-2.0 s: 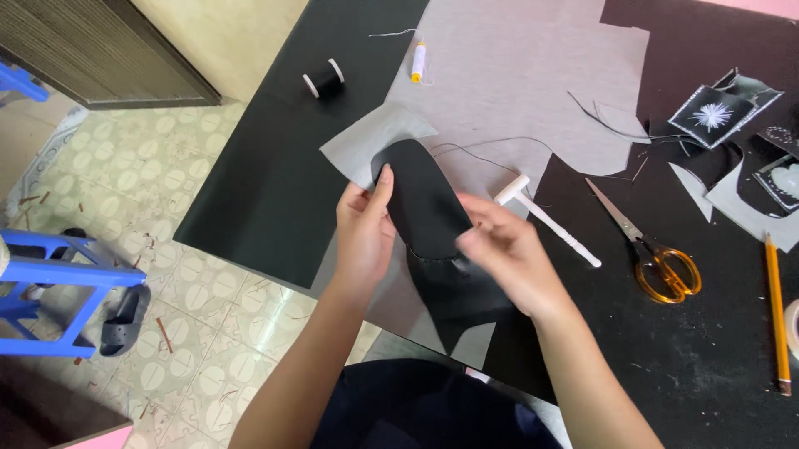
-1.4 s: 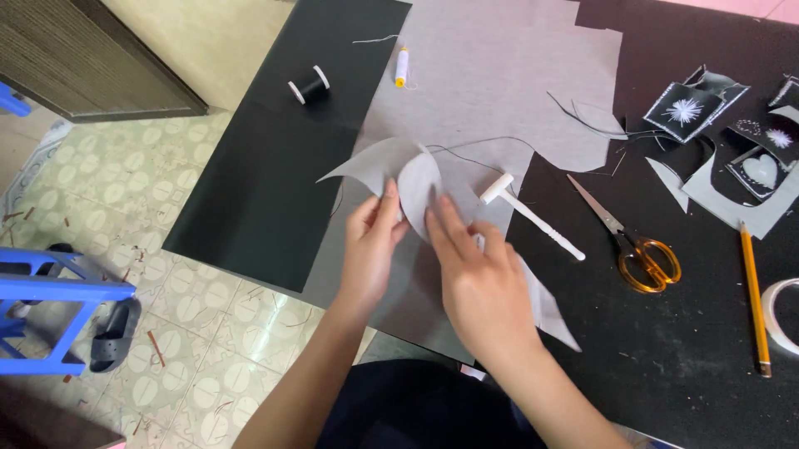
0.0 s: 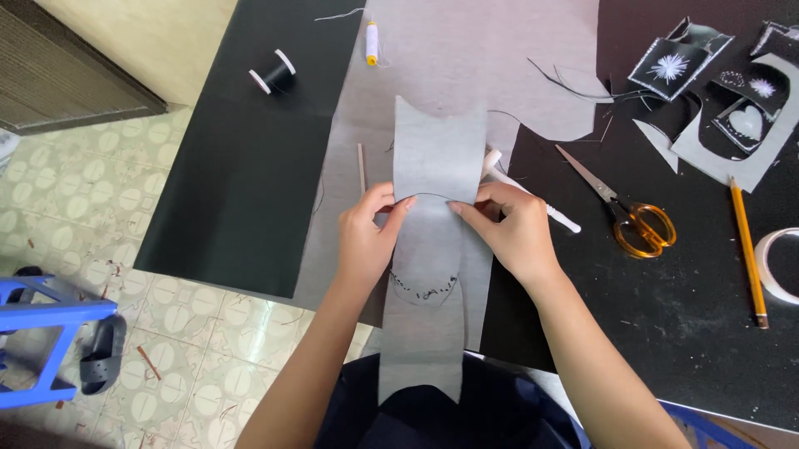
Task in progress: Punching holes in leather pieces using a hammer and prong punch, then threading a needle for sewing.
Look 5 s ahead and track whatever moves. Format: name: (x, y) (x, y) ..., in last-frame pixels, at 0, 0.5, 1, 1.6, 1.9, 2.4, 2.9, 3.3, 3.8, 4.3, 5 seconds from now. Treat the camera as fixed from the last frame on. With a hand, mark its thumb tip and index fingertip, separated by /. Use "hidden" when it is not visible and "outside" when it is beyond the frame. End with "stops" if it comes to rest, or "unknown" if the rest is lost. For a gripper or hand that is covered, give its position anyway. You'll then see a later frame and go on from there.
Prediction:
stitched leather piece with oval base: (424, 293) (415, 296) (418, 301) (420, 297) (415, 288) (421, 282) (428, 278) stops
leather panel with concave ends: (439, 152) (438, 180) (441, 164) (434, 171) (423, 165) (448, 167) (446, 161) (456, 151) (458, 152) (456, 156) (461, 160)
left hand: (408, 202)/(402, 195) (406, 201)/(402, 195) (420, 217)/(409, 197) (406, 216)/(402, 209) (404, 204)/(399, 199) (423, 193)/(415, 183) stops

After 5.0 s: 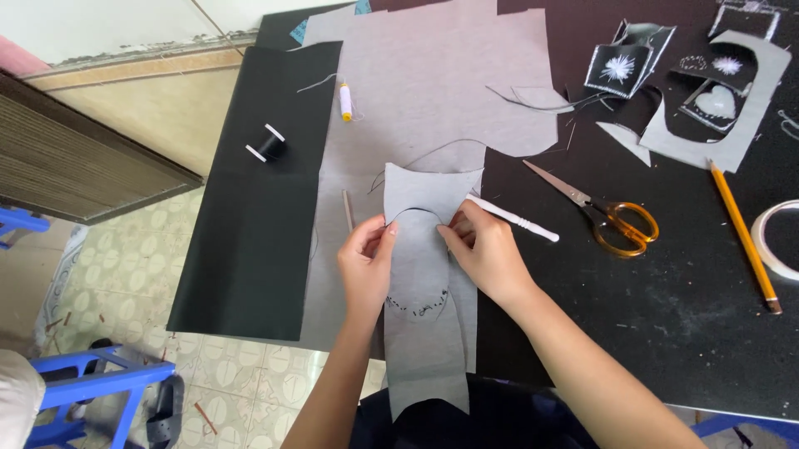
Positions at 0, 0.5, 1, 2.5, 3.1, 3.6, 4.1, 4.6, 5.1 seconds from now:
stitched leather piece with oval base: (419, 307) (419, 305) (410, 302) (389, 290) (385, 312) (386, 308) (399, 294) (406, 290) (407, 293)
leather panel with concave ends: (428, 191) (418, 185) (398, 211) (411, 194) (376, 188) (395, 193) (402, 179) (403, 184) (411, 184)
left hand: (396, 228)/(388, 218) (395, 226)/(388, 215) (389, 223)/(380, 219) (386, 241)/(380, 238) (378, 233)/(372, 223) (376, 232)/(368, 219) (376, 217)/(372, 211) (383, 217)/(378, 212) (386, 218)/(382, 210)
right hand: (441, 231)/(449, 227) (439, 223)/(444, 214) (438, 224)/(432, 213) (413, 288)/(451, 327) (433, 217)/(449, 186) (426, 229)/(429, 194) (430, 225)/(429, 219) (433, 220)/(436, 214) (434, 224)/(437, 218)

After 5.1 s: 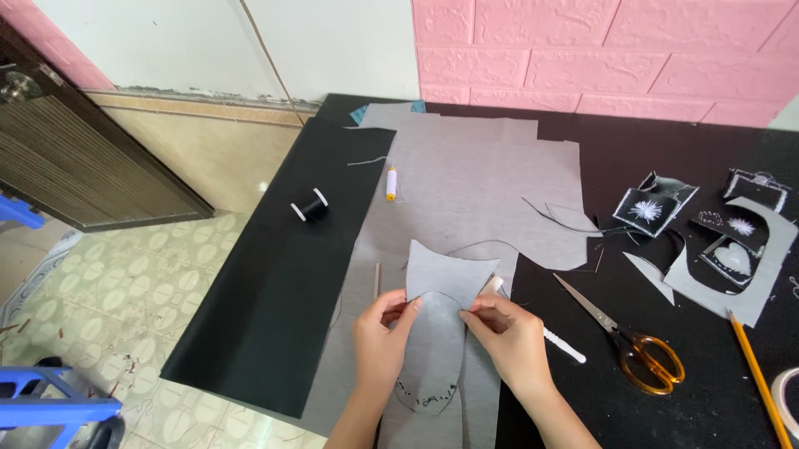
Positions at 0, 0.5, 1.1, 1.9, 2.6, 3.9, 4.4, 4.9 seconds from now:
stitched leather piece with oval base: (427, 387) (430, 382) (439, 379) (440, 387) (431, 362) (438, 329) (437, 335) (436, 338)
leather panel with concave ends: (448, 274) (449, 271) (457, 266) (461, 269) (493, 271) (458, 233) (489, 242) (494, 244)
small white hammer: (549, 334) (549, 334) (549, 334) (549, 334) (509, 317) (561, 285) stops
left hand: (419, 303)/(414, 293) (415, 300)/(415, 292) (422, 302)/(420, 293) (423, 299)/(417, 290) (447, 281)/(449, 275) (442, 268)/(433, 275) (446, 271)/(446, 276) (445, 271)/(447, 269)
right hand: (464, 318)/(469, 313) (466, 313)/(469, 312) (466, 311)/(471, 305) (462, 312)/(470, 302) (502, 329)/(508, 313) (506, 271)/(500, 252) (501, 304)/(504, 296) (493, 306)/(501, 298)

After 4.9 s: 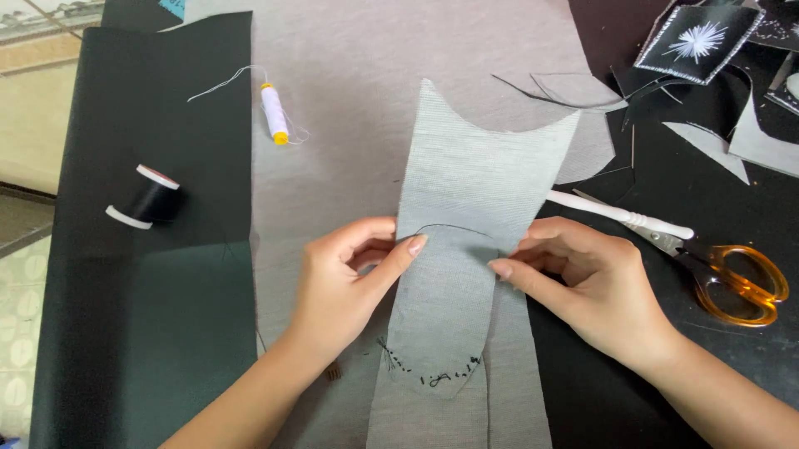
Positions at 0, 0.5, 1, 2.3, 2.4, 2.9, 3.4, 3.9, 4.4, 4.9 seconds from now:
stitched leather piece with oval base: (436, 359) (451, 363) (454, 366) (453, 358) (452, 357) (462, 360) (458, 364) stops
leather panel with concave ends: (481, 177) (493, 194) (499, 189) (498, 192) (497, 193) (497, 168) (488, 158) (483, 155) (487, 171) (494, 193)
left hand: (417, 247)/(418, 240) (422, 254)/(423, 237) (428, 255)/(424, 230) (414, 242)/(416, 219) (416, 242)/(414, 215) (424, 245)/(418, 212) (423, 247)/(414, 219) (428, 252)/(414, 214) (425, 252)/(414, 224) (423, 251)/(418, 232)
right hand: (504, 274)/(513, 258) (511, 258)/(528, 258) (515, 254)/(523, 247) (507, 250)/(517, 255) (496, 252)/(509, 261) (510, 240)/(521, 241) (508, 249)/(509, 247) (509, 249)/(510, 244) (509, 248)/(514, 251) (510, 251)/(522, 260)

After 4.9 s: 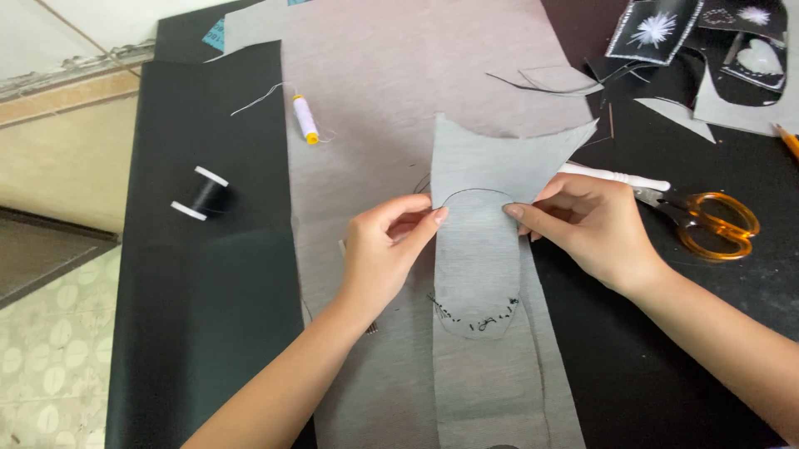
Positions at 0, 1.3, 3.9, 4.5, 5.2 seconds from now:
stitched leather piece with oval base: (479, 318) (451, 290) (427, 303) stops
leather panel with concave ends: (497, 162) (380, 86) hidden (385, 130) (385, 130)
needle with black thread: hidden (604, 104) (528, 72) (468, 147) (385, 172)
left hand: (441, 215)/(435, 201) (397, 184)/(385, 210) (489, 97)/(458, 154) (336, 185)/(334, 191) (236, 203)/(243, 203)
right hand: (515, 212)/(526, 218) (615, 117)/(607, 100) outside (684, 110)/(645, 116) (582, 144)/(551, 144)

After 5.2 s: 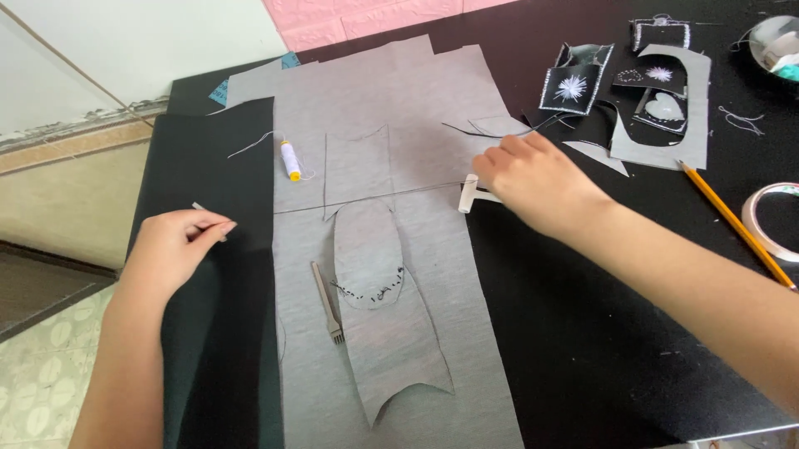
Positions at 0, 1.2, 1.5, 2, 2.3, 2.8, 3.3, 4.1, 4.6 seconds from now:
needle with black thread: (356, 201) (443, 246) (426, 240) (429, 241) (431, 242) (432, 242) (432, 247) (433, 247) (422, 248)
left hand: (226, 229)/(233, 229) (422, 263)/(424, 256) (390, 245)/(396, 235) (408, 258)/(416, 255) (405, 256)/(415, 254) (401, 254)/(410, 254) (416, 267)/(420, 265) (419, 271)/(425, 263) (418, 269)/(421, 271)
right hand: (523, 175)/(497, 176) (440, 263)/(427, 264) (451, 243)/(437, 251) (427, 269)/(412, 275) (437, 260)/(423, 272) (481, 228)/(472, 227) (436, 274)/(429, 275) (433, 277)/(427, 278) (440, 262)/(426, 242)

